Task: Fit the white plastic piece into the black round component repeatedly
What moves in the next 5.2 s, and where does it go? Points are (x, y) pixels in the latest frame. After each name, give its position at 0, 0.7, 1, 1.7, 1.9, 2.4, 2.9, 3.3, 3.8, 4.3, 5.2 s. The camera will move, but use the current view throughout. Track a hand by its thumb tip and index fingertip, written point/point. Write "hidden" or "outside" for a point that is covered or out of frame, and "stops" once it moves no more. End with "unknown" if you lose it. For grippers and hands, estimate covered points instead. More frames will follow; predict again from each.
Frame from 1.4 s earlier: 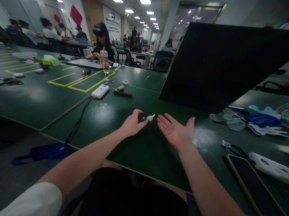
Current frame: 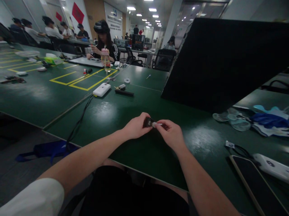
black plastic housing: (148, 122) (113, 109) (99, 104) (134, 105) (153, 115) (144, 103) (145, 114) (147, 121) (147, 123) (142, 115) (149, 120)
white plastic piece with shaft: (154, 125) (120, 110) (108, 110) (135, 113) hidden hidden hidden hidden (159, 119) (151, 118) (155, 122)
small white round gear: (149, 123) hidden hidden hidden hidden (147, 126) (155, 123) (150, 122) (151, 124) (142, 115) (151, 121)
left hand: (151, 128)/(149, 119) (116, 114)/(116, 105) (97, 111)/(104, 103) (136, 107)/(132, 101) (156, 118)/(153, 110) (143, 103)/(141, 101) (144, 118)/(143, 108) (150, 127)/(150, 117) (150, 129)/(151, 120) (143, 118)/(141, 109) (151, 125)/(149, 117)
right hand: (155, 125)/(155, 125) (174, 114)/(164, 120) (172, 114)/(164, 121) (194, 115)/(174, 120) (192, 114)/(178, 118) (149, 131)/(153, 124) (154, 124)/(154, 123) (155, 125)/(150, 123) (153, 126)/(150, 127) (156, 126)/(148, 120) (156, 121)/(153, 118)

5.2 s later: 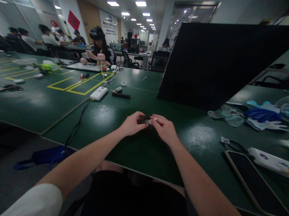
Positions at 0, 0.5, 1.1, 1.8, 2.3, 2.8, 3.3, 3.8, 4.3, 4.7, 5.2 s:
black plastic housing: (145, 121) (144, 122) (104, 111) (114, 104) (169, 126) (134, 108) (141, 120) stops
white plastic piece with shaft: (151, 122) (151, 124) (109, 113) hidden hidden hidden hidden hidden hidden hidden (157, 123)
small white round gear: (147, 121) (145, 122) hidden hidden hidden (155, 127) (157, 126) (146, 123) (145, 124) (143, 122) (142, 121)
left hand: (147, 125)/(145, 117) (146, 127)/(145, 118) (102, 115)/(108, 108) (115, 103)/(111, 101) (171, 131)/(167, 122) (134, 109)/(130, 103) (141, 123)/(141, 114) (145, 126)/(144, 117) (145, 127)/(144, 118) (146, 127)/(144, 118) (142, 124)/(141, 116)
right hand: (152, 121)/(149, 118) (176, 111)/(165, 115) (169, 112)/(159, 118) (175, 112)/(160, 119) (196, 114)/(175, 114) (149, 128)/(154, 121) (158, 125)/(155, 121) (149, 119)/(145, 118) (148, 125)/(147, 125) (147, 124)/(145, 125) (159, 127)/(159, 121)

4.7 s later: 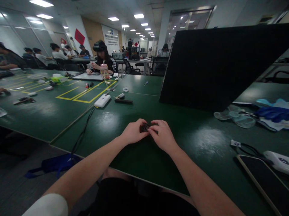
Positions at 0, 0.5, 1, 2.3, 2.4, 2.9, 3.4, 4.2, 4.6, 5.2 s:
black plastic housing: (144, 127) (143, 127) (144, 128) (144, 129) (142, 127) (103, 120) (99, 110) (173, 132) (136, 113) (146, 130)
white plastic piece with shaft: hidden (160, 128) (153, 129) (152, 131) (151, 129) (108, 121) (108, 120) hidden hidden hidden
small white round gear: (146, 128) (144, 127) (147, 129) (147, 130) (146, 129) (121, 126) (98, 124) (98, 124) (98, 124) (152, 129)
left hand: (148, 132)/(146, 124) (145, 130)/(143, 121) (147, 133)/(145, 123) (147, 134)/(146, 125) (146, 134)/(144, 125) (103, 124)/(107, 117) (99, 110)/(94, 107) (176, 138)/(174, 129) (137, 115)/(135, 109) (148, 136)/(149, 126)
right hand: (149, 129)/(148, 131) (163, 132)/(162, 125) (156, 131)/(153, 129) (163, 121)/(164, 134) (171, 118)/(167, 132) (160, 125)/(163, 134) (160, 128)/(162, 133) (187, 116)/(176, 124) (156, 137)/(158, 132) (155, 131)/(153, 130)

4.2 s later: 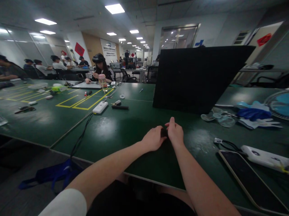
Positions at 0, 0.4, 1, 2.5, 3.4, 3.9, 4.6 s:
black plastic housing: (164, 133) (130, 117) (140, 131) (139, 131) (137, 130) (101, 124) (116, 115)
white plastic piece with shaft: hidden hidden hidden (146, 132) (143, 131) (106, 126) hidden
small white round gear: (96, 128) (96, 128) (146, 132) (142, 132) (140, 131) (128, 131) (112, 131)
left hand: (166, 137)/(164, 130) (132, 118)/(130, 113) (142, 137)/(142, 128) (141, 135)/(141, 127) (139, 134)/(140, 127) (101, 128)/(106, 121) (117, 115)/(114, 112)
right hand: (173, 117)/(166, 126) (149, 138)/(151, 134) (147, 131)/(145, 131) (147, 133)/(147, 132) (169, 117)/(164, 130) (162, 119)/(160, 131) (161, 121)/(160, 132)

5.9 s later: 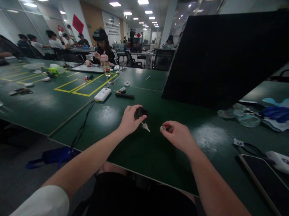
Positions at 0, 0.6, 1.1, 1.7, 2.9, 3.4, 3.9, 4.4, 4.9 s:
black plastic housing: (141, 113) (147, 123) (139, 111) (146, 124) (120, 118) (102, 111) (134, 119) (168, 127) (137, 109)
white plastic piece with shaft: (145, 127) (145, 127) (145, 127) (155, 127) (125, 121) (97, 121) (162, 144) stops
small white round gear: (163, 128) (151, 123) (140, 111) (147, 124) (122, 118) hidden hidden hidden (152, 130)
left hand: (143, 116)/(141, 107) (150, 129)/(152, 118) (140, 113)/(137, 106) (146, 128)/(147, 120) (124, 123)/(124, 115) (100, 117)/(106, 112) unknown
right hand: (162, 130)/(162, 126) (154, 128)/(149, 127) (146, 128)/(148, 117) (158, 126)/(157, 126) (173, 116)/(168, 119) (167, 118)/(164, 126) (168, 118)/(165, 126) (195, 113)/(181, 122) (153, 128)/(156, 123)

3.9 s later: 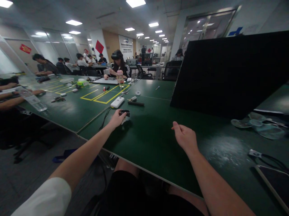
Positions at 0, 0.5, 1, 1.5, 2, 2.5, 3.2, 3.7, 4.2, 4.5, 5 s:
black plastic housing: (143, 123) (176, 132) (147, 115) (154, 128) (152, 128) (153, 127) (153, 130) (153, 130) (131, 124) (118, 118) (117, 112)
white plastic piece with shaft: (124, 121) (124, 121) (124, 121) (124, 121) (124, 121) (162, 135) (160, 132) (159, 132) (137, 124) (122, 120) (128, 118)
small white round gear: hidden hidden (160, 134) (158, 132) (156, 129) (154, 127) (155, 131) (155, 131) (132, 125) (127, 126) (119, 128)
right hand: (174, 123)/(172, 132) (199, 119)/(187, 128) (161, 133)/(163, 128) (163, 129)/(163, 129) (168, 128)/(170, 127) (162, 138)/(163, 137) (163, 133)/(161, 133) (159, 132)/(162, 134) (180, 122)/(176, 128) stops

